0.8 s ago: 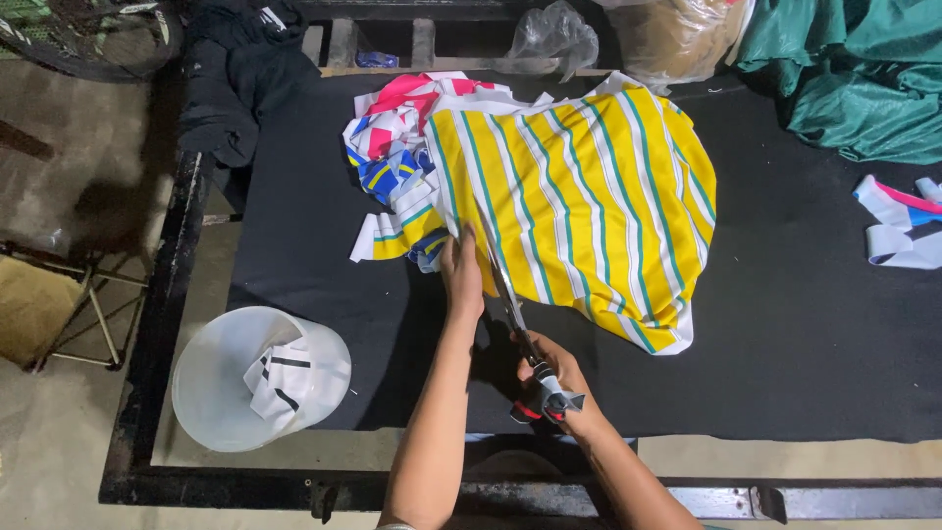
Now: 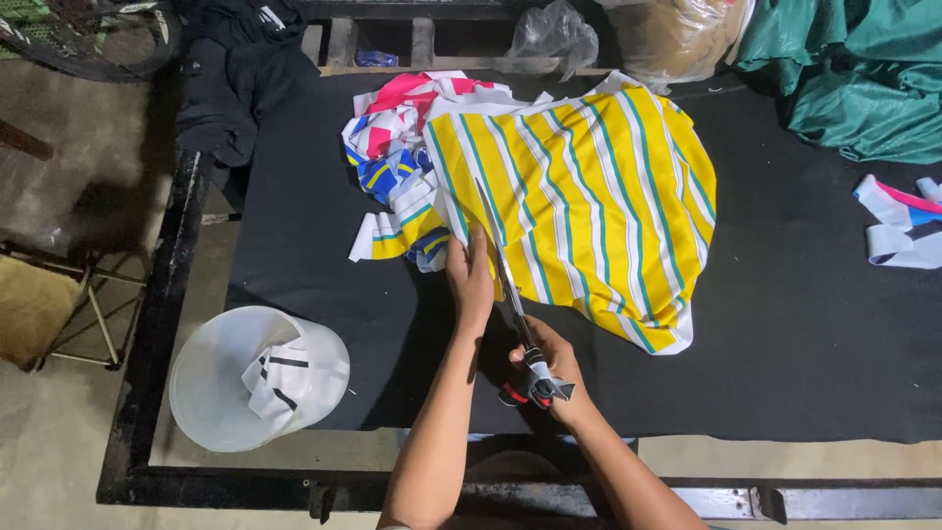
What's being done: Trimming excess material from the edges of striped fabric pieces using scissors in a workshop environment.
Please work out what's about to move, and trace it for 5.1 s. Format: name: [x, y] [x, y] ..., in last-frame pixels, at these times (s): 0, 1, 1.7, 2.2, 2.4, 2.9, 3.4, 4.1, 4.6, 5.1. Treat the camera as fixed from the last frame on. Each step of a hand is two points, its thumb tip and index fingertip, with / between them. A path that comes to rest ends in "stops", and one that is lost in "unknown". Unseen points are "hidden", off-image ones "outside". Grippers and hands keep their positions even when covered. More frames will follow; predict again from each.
right hand: [504, 345]/[509, 315] [501, 344]/[501, 333] [502, 344]/[507, 340] [518, 355]/[514, 336] [519, 357]/[513, 337] [515, 364]/[510, 343] [507, 370]/[503, 354] [497, 348]/[497, 328] stops

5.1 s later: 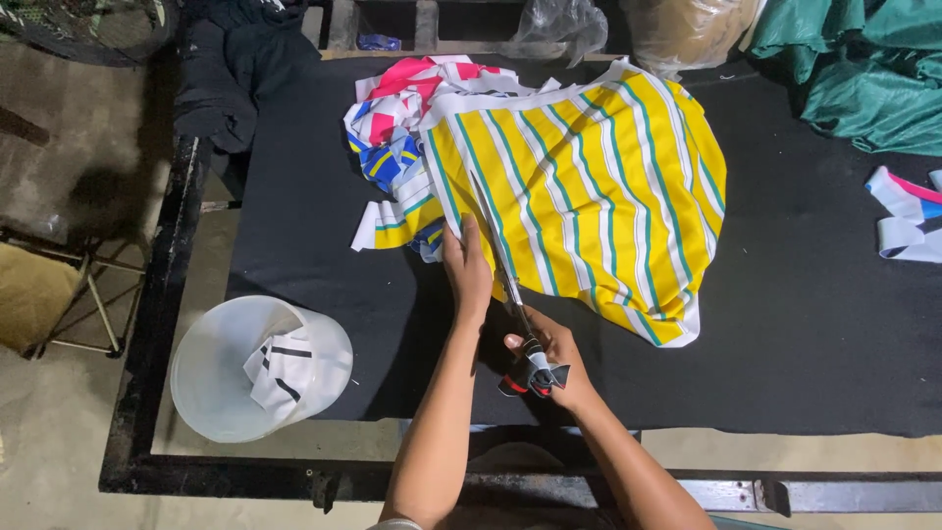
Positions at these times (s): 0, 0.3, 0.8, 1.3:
right hand: [499, 332]/[498, 315] [501, 333]/[501, 325] [503, 334]/[506, 334] [507, 339]/[505, 324]

